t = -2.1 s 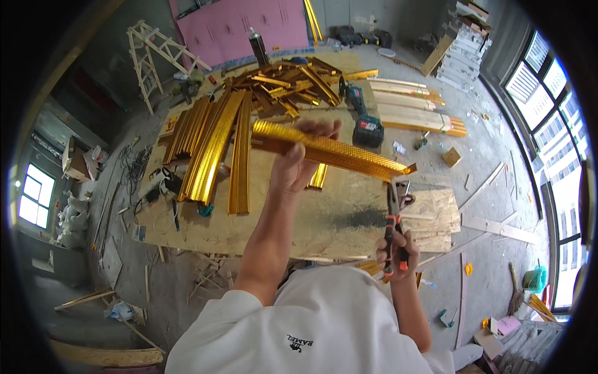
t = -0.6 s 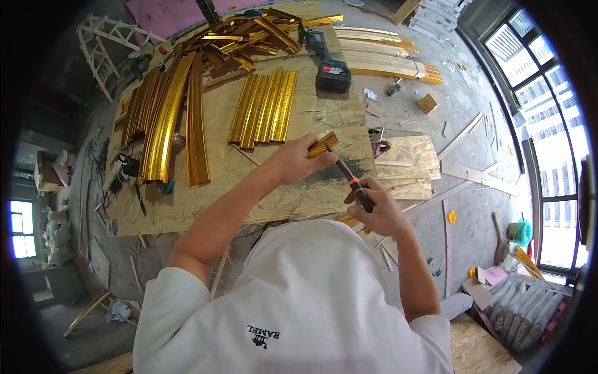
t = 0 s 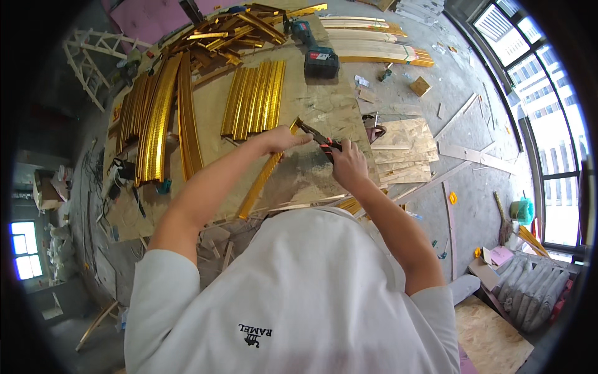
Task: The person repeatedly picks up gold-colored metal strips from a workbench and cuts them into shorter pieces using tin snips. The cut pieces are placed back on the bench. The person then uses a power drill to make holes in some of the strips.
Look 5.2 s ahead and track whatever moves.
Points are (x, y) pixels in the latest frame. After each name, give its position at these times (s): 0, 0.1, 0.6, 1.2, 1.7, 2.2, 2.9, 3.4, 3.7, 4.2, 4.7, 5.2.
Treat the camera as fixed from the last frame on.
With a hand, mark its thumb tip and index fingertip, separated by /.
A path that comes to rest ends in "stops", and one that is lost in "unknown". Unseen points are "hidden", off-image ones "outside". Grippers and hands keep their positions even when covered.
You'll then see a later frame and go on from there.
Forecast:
long-nose pliers with red and black handles: (323, 143) (326, 142) (334, 158) (350, 169) (344, 163) (373, 182) (360, 181) (349, 175) (337, 153) (336, 149) (336, 160) (322, 141)
short gold metal channel strip: (269, 169) (266, 168) (273, 167) (286, 133) (268, 149) (232, 38) stops
short gold metal channel strip: (233, 101) (233, 101) (233, 101) (233, 101) (233, 101) (233, 101) (223, 101) (201, 97) (240, 106) (264, 146) (260, 155) (260, 165)
left hand: (314, 136)/(290, 146) (311, 135)/(291, 138) (313, 145)/(308, 134) (309, 160)/(308, 124) (251, 120)/(260, 125) (238, 104)/(228, 98) (228, 120)/(216, 110) (201, 80)/(217, 87) (251, 82)/(260, 95) (298, 117)/(295, 132) (305, 133)/(297, 136) (300, 122)/(288, 141)
right hand: (337, 161)/(335, 157) (337, 161)/(335, 153) (335, 177)/(340, 171) (362, 186)/(360, 199) (343, 175)/(334, 177) (370, 188)/(359, 190) (358, 187)/(349, 188) (344, 183)/(337, 184) (333, 175)/(335, 172) (334, 172)/(338, 164) (334, 189)/(336, 182) (333, 160)/(331, 156)

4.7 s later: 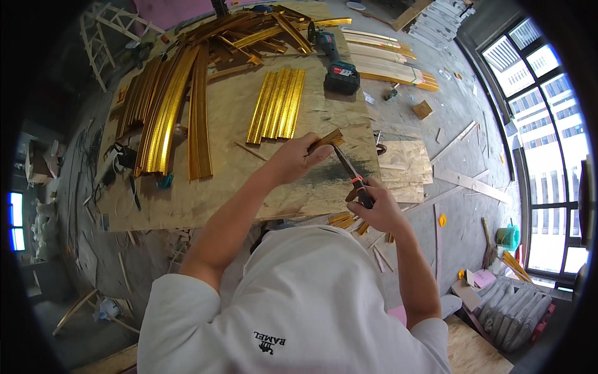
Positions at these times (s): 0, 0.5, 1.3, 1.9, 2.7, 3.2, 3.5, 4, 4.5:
long-nose pliers with red and black handles: (355, 180) (337, 157) (343, 171) (357, 163) (362, 154) (363, 167) (377, 159) (377, 164) (346, 157)
short gold metal channel strip: (292, 166) (277, 172) (295, 164) (311, 135) (329, 115) (337, 154) (325, 147) (315, 148) (285, 168)
left hand: (332, 150)/(319, 149) (319, 135)/(303, 151) (324, 154)/(321, 142) (322, 147)/(321, 127) (321, 153)/(324, 149) (348, 130)/(347, 136) (354, 123)/(352, 127) (358, 131)/(343, 134) (329, 135)/(311, 150)
right hand: (351, 207)/(352, 200) (345, 176)/(343, 172) (342, 191)/(347, 187) (361, 184)/(345, 191) (353, 171)/(359, 172) (358, 187)/(363, 181) (372, 179)/(377, 173) (373, 189)/(373, 180) (352, 176)/(353, 172)

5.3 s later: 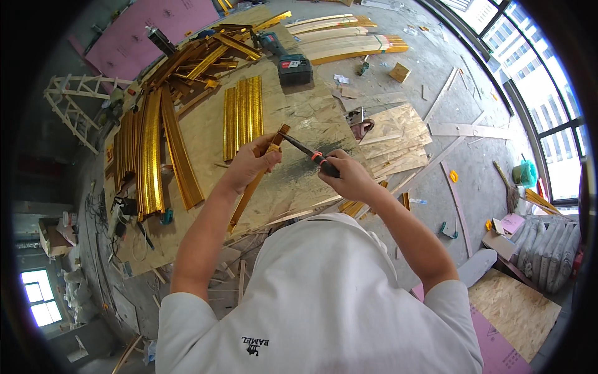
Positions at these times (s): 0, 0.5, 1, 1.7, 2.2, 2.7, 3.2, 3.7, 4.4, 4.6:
long-nose pliers with red and black handles: (317, 157) (318, 156) (315, 156) (313, 151) (349, 178) (362, 187) (354, 182) (354, 179) (320, 156) (318, 161)
short gold metal channel strip: (257, 178) (255, 178) (253, 177) (259, 149) (203, 77) (247, 43) stops
short gold metal channel strip: (230, 124) (230, 124) (230, 124) (230, 124) (230, 124) (230, 124) (225, 119) (207, 117) (247, 146) (260, 165)
left hand: (281, 152)/(282, 144) (281, 155)/(282, 143) (280, 155)/(277, 141) (257, 143)/(263, 141) (181, 88)/(199, 84) (240, 142)/(232, 127) (234, 148)/(224, 129) (214, 128)/(206, 124) (254, 121)/(264, 127) (270, 134)/(279, 143)
right hand: (321, 177)/(326, 168) (324, 177)/(329, 169) (323, 176)/(329, 170) (326, 162)/(315, 171) (349, 183)/(339, 189) (362, 190)/(352, 195) (353, 185)/(345, 192) (351, 186)/(343, 192) (322, 178)/(323, 172) (320, 184)/(321, 175)

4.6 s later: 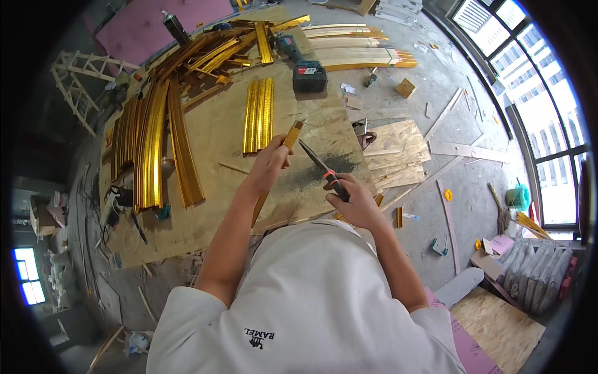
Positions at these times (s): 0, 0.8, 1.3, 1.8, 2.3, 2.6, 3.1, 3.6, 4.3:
long-nose pliers with red and black handles: (329, 174) (332, 185) (312, 172) (323, 180) (326, 182) (328, 184) (344, 172) (307, 196) (346, 162)
short gold metal channel strip: (274, 173) (274, 190) (254, 200) (271, 192) (268, 194) (269, 191) (301, 135) (267, 130) (277, 167)
left hand: (285, 142)/(292, 151) (303, 162)/(297, 168) (289, 156)/(279, 170) (291, 169)/(292, 163) (293, 177)/(293, 158) (294, 179)/(292, 153) (261, 132)/(265, 125) (276, 78)/(281, 92) (314, 134)/(304, 145)
right hand: (330, 197)/(330, 188) (334, 212)/(335, 205) (323, 187)/(322, 184) (326, 200)/(328, 194) (328, 204)/(332, 195) (332, 208)/(336, 201) (339, 198)/(343, 200) (330, 203)/(328, 194) (346, 187)/(347, 180)

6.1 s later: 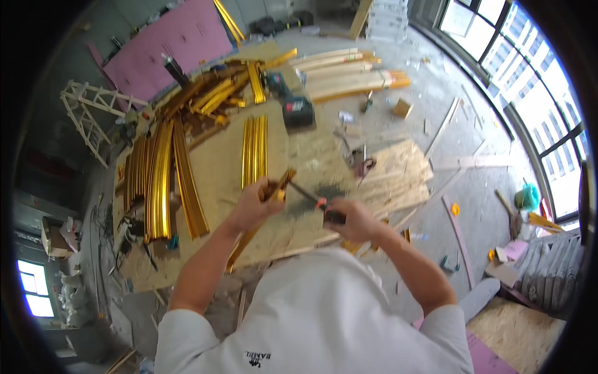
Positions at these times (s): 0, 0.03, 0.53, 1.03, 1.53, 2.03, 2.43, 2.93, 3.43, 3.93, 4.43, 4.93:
long-nose pliers with red and black handles: (321, 204) (323, 204) (319, 202) (324, 206) (355, 220) (356, 217) (349, 213) (316, 195) (315, 197) (313, 206) (308, 198) (306, 205)
short gold metal channel strip: (257, 221) (258, 220) (277, 180) (250, 194) (231, 140) (218, 95) stops
short gold metal channel strip: (249, 152) (249, 152) (249, 152) (249, 152) (249, 152) (243, 149) (220, 162) (245, 185) (253, 206) (258, 219) (243, 221) (251, 226)
left hand: (286, 204)/(284, 187) (285, 203)/(284, 187) (279, 199)/(282, 180) (235, 181)/(251, 184) (242, 136)/(235, 134) (247, 169)/(236, 153) (216, 147)/(225, 144) (252, 157)/(262, 163) (282, 179)/(278, 194) (284, 188)/(277, 202) (271, 185)/(268, 195) (270, 204)/(274, 188)
right hand: (327, 224)/(329, 214) (328, 225)/(330, 215) (326, 218)/(330, 222) (325, 216)/(318, 222) (354, 227)/(346, 228) (352, 225)/(345, 227) (345, 222)/(338, 224) (315, 216)/(317, 208) (319, 220)/(321, 213) (315, 228)/(319, 227) (315, 213)/(316, 206) (310, 224)/(314, 215)

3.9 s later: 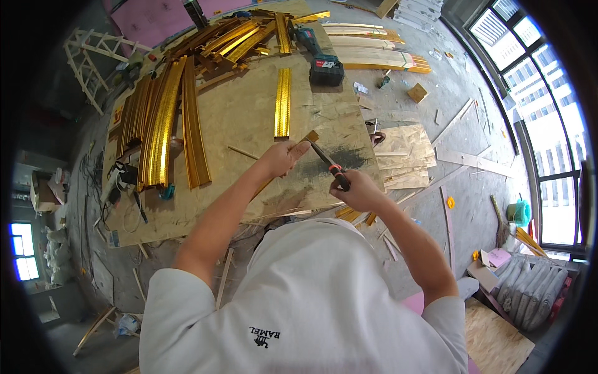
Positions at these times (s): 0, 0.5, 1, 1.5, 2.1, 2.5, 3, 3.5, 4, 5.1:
long-nose pliers with red and black handles: (335, 169) (329, 160) (329, 167) (338, 172) (328, 166) (329, 181) (359, 153) (347, 157) (345, 158) (352, 174)
short gold metal channel strip: (277, 174) (258, 175) (273, 180) (278, 186) (306, 103) (275, 112) (295, 153) (285, 158) (273, 158) (296, 172)
left hand: (308, 145)/(295, 159) (292, 139)/(285, 150) (295, 159)/(297, 143) (297, 165)/(295, 142) (250, 99)/(274, 115) (282, 63)/(286, 80) (327, 120)/(320, 129) (320, 129)/(308, 140) (302, 123)/(296, 134) (318, 167)/(310, 141)
right hand: (334, 193)/(337, 191) (334, 176)/(336, 169) (331, 188)/(334, 179) (345, 199)/(351, 198) (335, 185)/(339, 177) (347, 192)/(342, 180) (359, 174)/(360, 167) (346, 178)/(349, 175) (346, 176)/(348, 170) (355, 203)/(359, 208)

